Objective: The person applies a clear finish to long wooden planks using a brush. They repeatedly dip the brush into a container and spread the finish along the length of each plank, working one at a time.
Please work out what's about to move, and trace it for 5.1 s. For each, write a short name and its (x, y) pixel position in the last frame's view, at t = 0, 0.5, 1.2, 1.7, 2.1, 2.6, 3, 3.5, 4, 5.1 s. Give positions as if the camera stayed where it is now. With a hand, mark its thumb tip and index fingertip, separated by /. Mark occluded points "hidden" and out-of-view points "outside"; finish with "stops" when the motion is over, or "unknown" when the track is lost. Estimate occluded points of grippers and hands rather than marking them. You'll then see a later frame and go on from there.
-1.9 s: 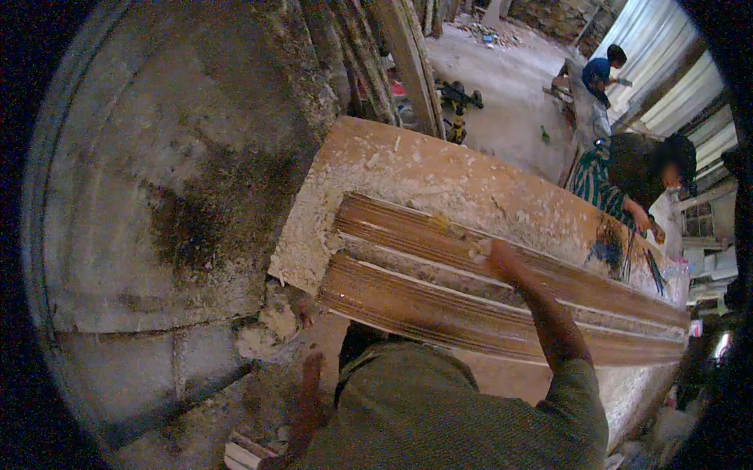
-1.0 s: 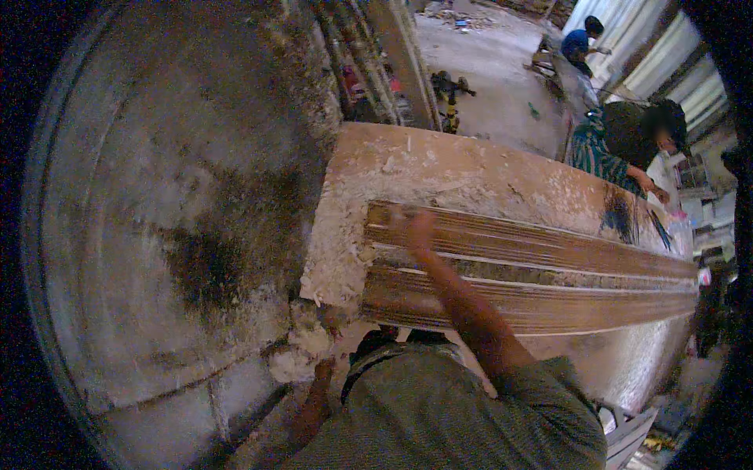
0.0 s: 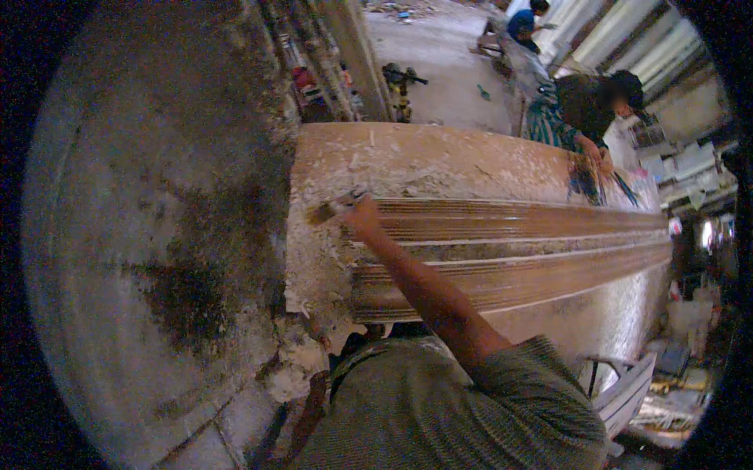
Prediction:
small paintbrush with yellowish bristles: (334, 207) (521, 226) (476, 240) (599, 230) (534, 234) (616, 229) (642, 229) (659, 231) (644, 238) (635, 224)
left hand: (328, 368)/(330, 368) (315, 337)/(319, 335) (324, 334)/(329, 332) (336, 322)/(333, 317) (545, 251)/(540, 246) (597, 274)/(594, 268) (607, 277)/(602, 275) (622, 272)/(619, 274) (634, 261)/(630, 264) (590, 310)/(586, 309)
right hand: (352, 211)/(363, 207) (514, 226)/(523, 225) (471, 243)/(473, 235) (595, 230)/(597, 232) (540, 239)/(540, 237) (616, 227)/(618, 229) (643, 226)/(643, 231) (660, 228)/(661, 232) (644, 240)/(645, 235) (632, 223)/(631, 222)

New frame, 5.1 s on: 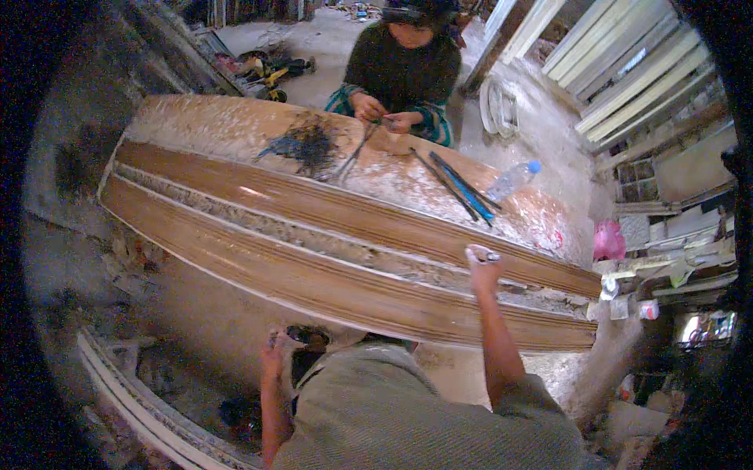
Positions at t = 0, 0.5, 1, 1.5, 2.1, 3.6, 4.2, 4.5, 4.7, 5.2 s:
small paintbrush with yellowish bristles: (480, 256) (278, 173) (153, 150) (147, 146) (221, 159) (545, 263) (550, 267) (555, 272) (591, 287) (485, 235)
left hand: (282, 334)/(283, 331) (183, 320)/(184, 315) (125, 293)/(127, 293) (127, 261)/(127, 257) (167, 267)/(168, 262) (449, 376)/(445, 370) (510, 343)/(505, 337) (519, 334)/(516, 326) (487, 347)/(482, 338) (358, 364)/(355, 358)
right hand: (469, 251)/(471, 250) (270, 174)/(276, 172) (148, 151)/(153, 151) (145, 146)/(152, 145) (218, 161)/(231, 157) (554, 253)/(557, 252) (549, 267)/(552, 268) (557, 273)/(557, 271) (590, 282)/(595, 278) (482, 235)/(486, 232)

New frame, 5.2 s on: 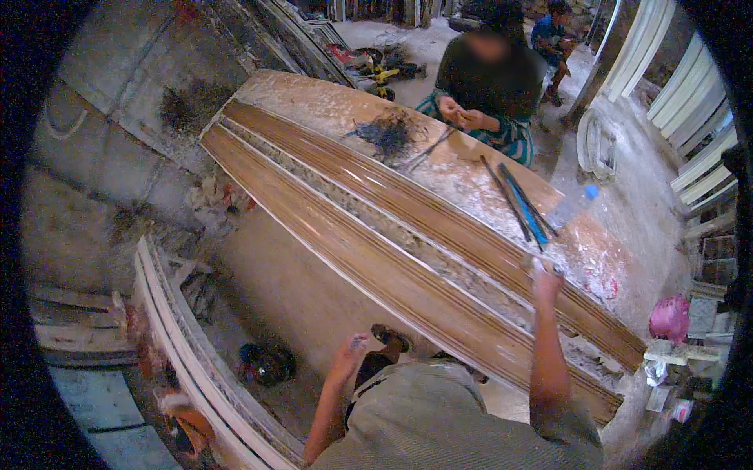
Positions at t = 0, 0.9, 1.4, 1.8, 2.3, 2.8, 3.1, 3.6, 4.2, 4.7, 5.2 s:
small paintbrush with yellowish bristles: (539, 266) (307, 124) (259, 102) (254, 104) (271, 108) (315, 128) (364, 148) (461, 208) (613, 329) (635, 355) (555, 273)
left hand: (365, 343)/(366, 337) (230, 221)/(233, 220) (206, 189)/(209, 188) (195, 185)/(198, 184) (208, 187)/(211, 186) (238, 225)/(243, 225) (263, 242)/(270, 241) (330, 307)/(337, 303) (414, 337)/(417, 329) (378, 342)/(378, 336) (314, 296)/(319, 292)
right hand: (535, 264)/(541, 262) (301, 125)/(304, 124) (254, 103)/(258, 105) (252, 103)/(258, 100) (271, 108)/(278, 103) (314, 128)/(324, 123) (364, 147)/(378, 140) (458, 209)/(475, 208) (617, 325)/(626, 330) (635, 352)/(640, 354) (555, 269)/(556, 265)

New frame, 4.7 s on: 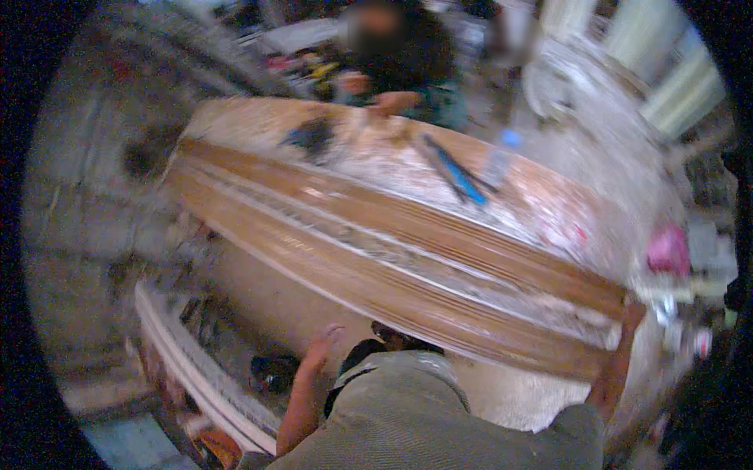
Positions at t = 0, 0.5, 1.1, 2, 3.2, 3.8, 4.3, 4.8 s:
small paintbrush with yellowish bristles: (629, 301) (515, 232) (270, 147) (201, 140) (533, 285) (629, 327) (603, 369) (561, 365)
left hand: (342, 333)/(343, 327) (283, 300)/(288, 296) (206, 267)/(209, 265) (132, 300)/(128, 296) (262, 253)/(271, 252) (364, 267)/(370, 267) (365, 293)/(389, 293) (387, 356)/(385, 335)
right hand: (629, 298)/(635, 299) (514, 227)/(516, 223) (266, 142)/(269, 140) (198, 139)/(204, 132) (534, 284)/(537, 286) (630, 325)/(632, 333) (600, 373)/(603, 374) (559, 362)/(563, 356)

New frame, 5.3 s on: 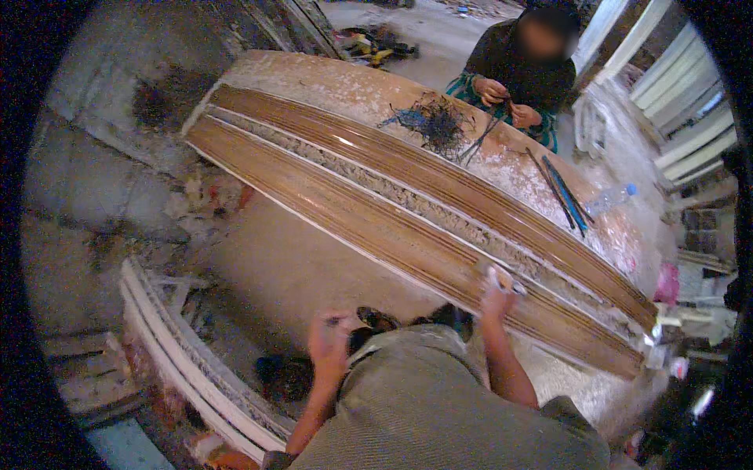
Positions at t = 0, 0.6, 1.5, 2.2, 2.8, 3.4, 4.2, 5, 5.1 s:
small paintbrush with yellowish bristles: (500, 278) (325, 177) (235, 138) (198, 127) (229, 150) (262, 186) (282, 195) (315, 207) (353, 227)
left hand: (347, 323)/(342, 318) (234, 238)/(236, 235) (195, 170)/(198, 171) (180, 139)/(184, 141) (180, 134)/(181, 137) (176, 138)/(178, 139) (195, 124)/(196, 124) (263, 181)/(269, 179) (278, 195)/(283, 193)
right hand: (490, 271)/(491, 273) (314, 171)/(322, 172) (230, 151)/(232, 137) (193, 129)/(200, 129) (225, 148)/(235, 148) (255, 195)/(262, 183) (282, 193)/(287, 192) (307, 204)/(314, 209) (349, 227)/(358, 227)

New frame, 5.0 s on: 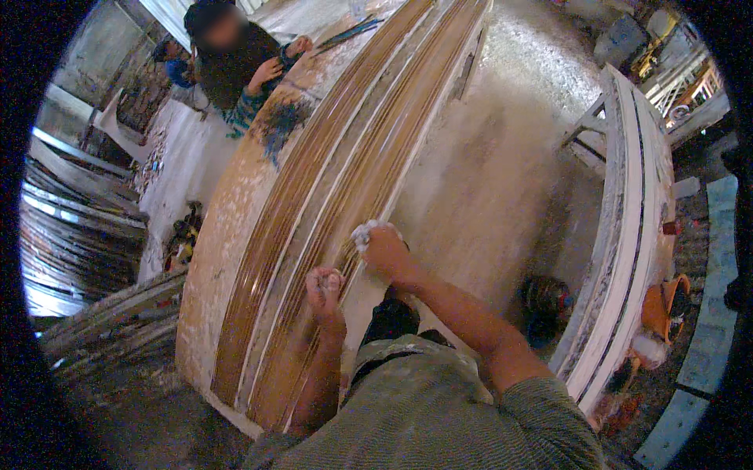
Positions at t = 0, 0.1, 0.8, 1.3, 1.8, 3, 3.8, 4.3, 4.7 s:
small paintbrush with yellowish bristles: (362, 239) (383, 189) (420, 125) (461, 40) (468, 31) outside outside (416, 81) (450, 18)
left hand: (334, 277)/(331, 271) (353, 257)/(350, 252) (410, 102)/(406, 96) (445, 40)/(442, 42) (453, 15)/(452, 18) outside (504, 31)/(503, 34) (515, 77)/(513, 81) (523, 136)/(521, 140)
right hand: (359, 248)/(364, 241) (383, 191)/(383, 184) (418, 133)/(413, 127) (459, 41)/(457, 40) (469, 33)/(467, 32) outside outside (409, 71)/(405, 77) (447, 21)/(442, 19)

